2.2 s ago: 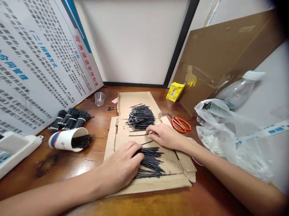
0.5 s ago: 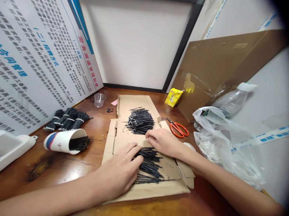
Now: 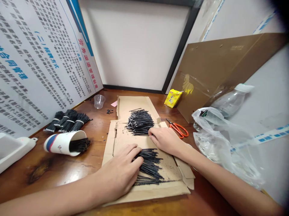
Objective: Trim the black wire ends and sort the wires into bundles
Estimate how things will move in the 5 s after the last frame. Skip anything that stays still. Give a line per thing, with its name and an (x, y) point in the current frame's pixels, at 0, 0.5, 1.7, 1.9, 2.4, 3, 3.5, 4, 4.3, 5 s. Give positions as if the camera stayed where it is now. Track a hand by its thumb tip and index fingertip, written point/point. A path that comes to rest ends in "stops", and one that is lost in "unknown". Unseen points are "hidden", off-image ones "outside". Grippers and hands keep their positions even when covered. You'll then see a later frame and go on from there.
left hand: (136, 166)/(143, 165) (134, 168)/(142, 164) (136, 167)/(142, 164) (136, 167)/(142, 164) (136, 167)/(142, 165) (136, 166)/(142, 165) (135, 167)/(142, 165) (137, 165)/(142, 164) (138, 169)/(144, 156) (135, 168)/(145, 164)
right hand: (153, 134)/(153, 137) (151, 147)/(151, 152) (152, 134)/(152, 136) (153, 135)/(153, 138) (151, 140)/(153, 142) (151, 138)/(151, 140) (149, 140)/(149, 144) (148, 133)/(148, 136) (145, 172)/(143, 156) (146, 170)/(146, 161)

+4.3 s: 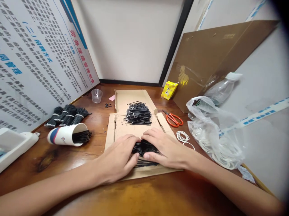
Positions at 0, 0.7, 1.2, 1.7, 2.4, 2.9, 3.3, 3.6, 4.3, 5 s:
bundle of black wires: (143, 150) (141, 150) (139, 148) (137, 147) (144, 146) (140, 155) (133, 162) (136, 162) (135, 137) (135, 131)
left hand: (136, 154)/(142, 143) (134, 154)/(143, 150) (135, 150)/(139, 150) (136, 156)/(144, 145) (129, 127)/(128, 135) (142, 166)/(145, 169) (142, 171)/(137, 175) (142, 169)/(134, 170) (142, 146)/(140, 143) (148, 135)/(141, 141)
right hand: (143, 156)/(141, 144) (145, 156)/(144, 148) (147, 151)/(143, 149) (147, 144)/(144, 143) (151, 146)/(150, 144) (146, 148)/(147, 150) (140, 154)/(140, 153) (142, 152)/(142, 154) (143, 129)/(145, 133) (120, 143)/(118, 122)

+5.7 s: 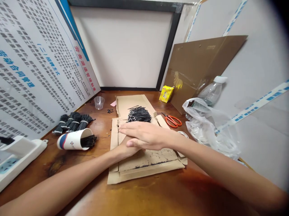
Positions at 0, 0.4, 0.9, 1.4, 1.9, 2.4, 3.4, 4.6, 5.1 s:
bundle of black wires: (138, 133) (138, 134) (62, 149) (61, 142) (72, 132) (76, 133) (150, 137) stops
bunch of black wires: (89, 141) (89, 141) (88, 146) (90, 140) (96, 138) (102, 137) (157, 142) hidden hidden
white paper cup: (75, 140) (75, 140) (75, 140) (76, 140) (85, 138) (89, 136) (78, 139) stops
left hand: (152, 142)/(149, 141) (148, 139)/(141, 144) (67, 156)/(69, 135) (70, 150)/(69, 145) (72, 144)/(70, 143) (78, 143)/(74, 142) (156, 150)/(149, 143) (156, 142)/(154, 143) (159, 142)/(159, 135)
right hand: (127, 137)/(119, 128) (132, 113)/(127, 119) (95, 152)/(93, 142) (94, 144)/(89, 134) (96, 136)/(95, 136) (111, 134)/(110, 137) (160, 141)/(159, 141) (162, 127)/(150, 130) (141, 136)/(127, 121)

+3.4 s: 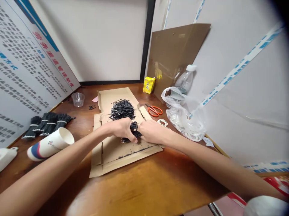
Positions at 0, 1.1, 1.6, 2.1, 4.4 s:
left hand: (136, 142)/(130, 136) (136, 134)/(135, 136) (139, 134)/(139, 128) unknown
right hand: (142, 133)/(141, 133) (140, 120)/(129, 124) (116, 132)/(104, 118) (114, 131)/(110, 126) (109, 137)/(96, 125)

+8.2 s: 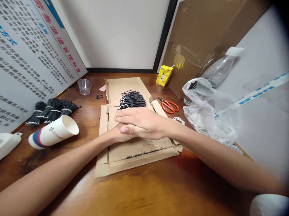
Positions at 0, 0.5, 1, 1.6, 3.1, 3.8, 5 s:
bundle of black wires: hidden hidden (135, 123) (135, 119) (140, 122) (144, 127) hidden
white rubber band: hidden hidden hidden (177, 119) (165, 122) (141, 131) (135, 113)
right hand: (119, 128)/(118, 130) (119, 142)/(111, 122) (125, 124)/(123, 114) (181, 115)/(181, 117) (159, 130)/(152, 119) (150, 137)/(139, 125) (124, 150)/(117, 111)

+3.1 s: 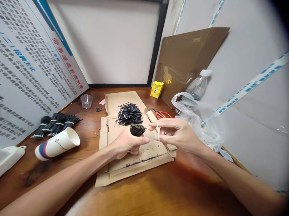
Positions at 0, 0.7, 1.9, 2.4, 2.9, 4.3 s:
bundle of black wires: (137, 131) (141, 136) hidden (142, 131) (145, 136) (142, 130)
white rubber band: (158, 130) (139, 140) (132, 123) (143, 129) (138, 133) (141, 130)
left hand: (152, 141)/(142, 136) (143, 152)/(145, 144) unknown
right hand: (153, 137)/(147, 128) (147, 145)/(137, 134) (123, 154)/(118, 122) (139, 142)/(135, 124) (139, 143)/(145, 133) (145, 122)/(145, 125)

